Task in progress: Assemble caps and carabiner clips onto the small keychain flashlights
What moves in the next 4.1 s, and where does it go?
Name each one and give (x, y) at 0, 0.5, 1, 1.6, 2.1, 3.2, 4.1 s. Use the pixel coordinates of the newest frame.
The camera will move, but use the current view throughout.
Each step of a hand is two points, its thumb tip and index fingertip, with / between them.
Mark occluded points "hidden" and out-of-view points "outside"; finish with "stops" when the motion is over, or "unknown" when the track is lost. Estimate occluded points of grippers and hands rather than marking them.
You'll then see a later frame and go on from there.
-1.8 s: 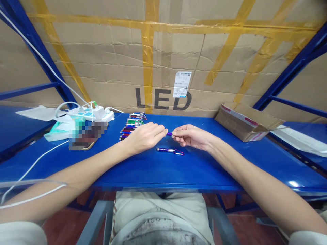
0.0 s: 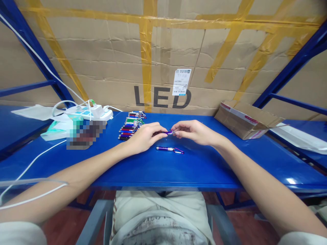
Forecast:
blue keychain flashlight: (167, 133) (166, 132) (164, 129) (164, 128) (165, 125) (167, 144) (165, 143)
blue carabiner clip: (174, 132) (174, 128) (174, 126) (174, 125) (174, 125) (177, 145) (178, 146)
left hand: (167, 134)/(169, 133) (166, 132)/(168, 130) (166, 132)/(167, 129) (166, 130)/(167, 127) (164, 127)/(166, 125) (166, 143)/(166, 142) (159, 133)/(164, 129)
right hand: (175, 134)/(171, 133) (176, 131)/(173, 128) (175, 129)/(173, 126) (175, 128)/(173, 126) (176, 130)/(174, 126) (179, 147)/(182, 147) (175, 131)/(171, 129)

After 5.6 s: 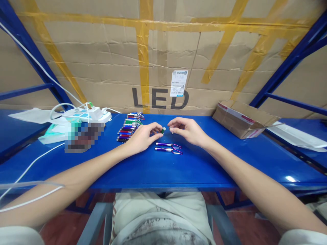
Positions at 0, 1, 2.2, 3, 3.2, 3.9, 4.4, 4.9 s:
left hand: (163, 135)/(163, 131) (164, 135)/(163, 132) (163, 133)/(165, 131) (163, 131)/(163, 125) (162, 131)/(165, 120) (162, 133)/(166, 124) (163, 134)/(166, 130) (162, 135)/(164, 131)
right hand: (170, 130)/(169, 127) (167, 132)/(169, 130) (167, 134)/(168, 134) (174, 124)/(171, 124) (174, 126)/(172, 126) (174, 132)/(171, 132) (174, 132)/(173, 134) (172, 128)/(174, 129)

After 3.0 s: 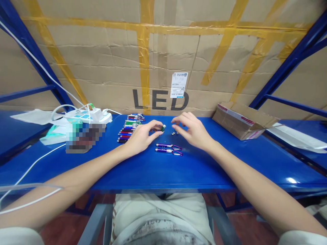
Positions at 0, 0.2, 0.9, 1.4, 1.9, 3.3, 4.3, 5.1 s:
left hand: (163, 133)/(164, 127) (162, 132)/(165, 121) (162, 135)/(166, 126) (163, 135)/(166, 131) stops
right hand: (174, 125)/(171, 126) (174, 127)/(173, 127) (174, 133)/(172, 134) (174, 134)/(173, 135) (172, 130)/(174, 131) (166, 136)/(168, 136) (175, 132)/(175, 131) (173, 128)/(174, 129)

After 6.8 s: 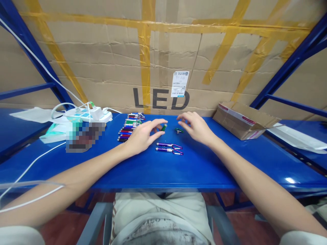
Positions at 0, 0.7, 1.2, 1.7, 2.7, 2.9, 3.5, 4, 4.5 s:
green flashlight body: (163, 127) (161, 129) (161, 130) (162, 130) (164, 132) (164, 132) (164, 134) (164, 132) (163, 131)
green flashlight cap: (177, 130) (177, 129) (172, 126) (170, 128) (168, 131) (168, 131) (167, 135) (167, 133) (166, 131)
left hand: (164, 133)/(167, 123) (164, 134)/(164, 129) (164, 135)/(164, 130) (164, 136)/(163, 129) (164, 135)/(164, 132) (163, 134)/(164, 132) (163, 135)/(163, 134) (162, 133)/(163, 131) (162, 133)/(163, 130)
right hand: (179, 122)/(177, 122) (178, 129)/(177, 131) (173, 126)/(174, 127) (171, 128)/(171, 128) (171, 130)/(171, 132) (170, 131)/(170, 133) (166, 135)/(169, 137) (166, 133)/(170, 134) (168, 131)/(169, 133)

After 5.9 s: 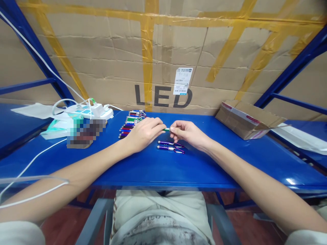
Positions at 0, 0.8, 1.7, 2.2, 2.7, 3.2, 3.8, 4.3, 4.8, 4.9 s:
green carabiner clip: hidden hidden hidden hidden (180, 128) (180, 130) (173, 127) (171, 127) stops
right hand: (169, 129)/(171, 132) (172, 131)/(170, 133) (168, 134)/(171, 136) (170, 135)/(173, 136) (182, 127)/(183, 127) (181, 132)/(183, 131) (173, 130)/(169, 128) (171, 131)/(166, 128) (172, 130)/(165, 123) (173, 130)/(166, 123)

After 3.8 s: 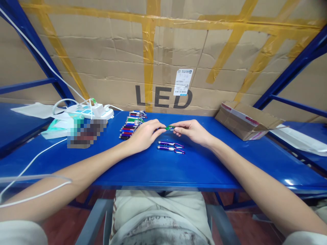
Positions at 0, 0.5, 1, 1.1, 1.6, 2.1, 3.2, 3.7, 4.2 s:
right hand: (173, 130)/(169, 128) (171, 131)/(166, 129) (172, 131)/(166, 124) (173, 130)/(166, 124) (171, 128)/(175, 129) (169, 133)/(170, 134) (172, 132)/(169, 134) (173, 128)/(171, 133) (172, 129)/(172, 135)

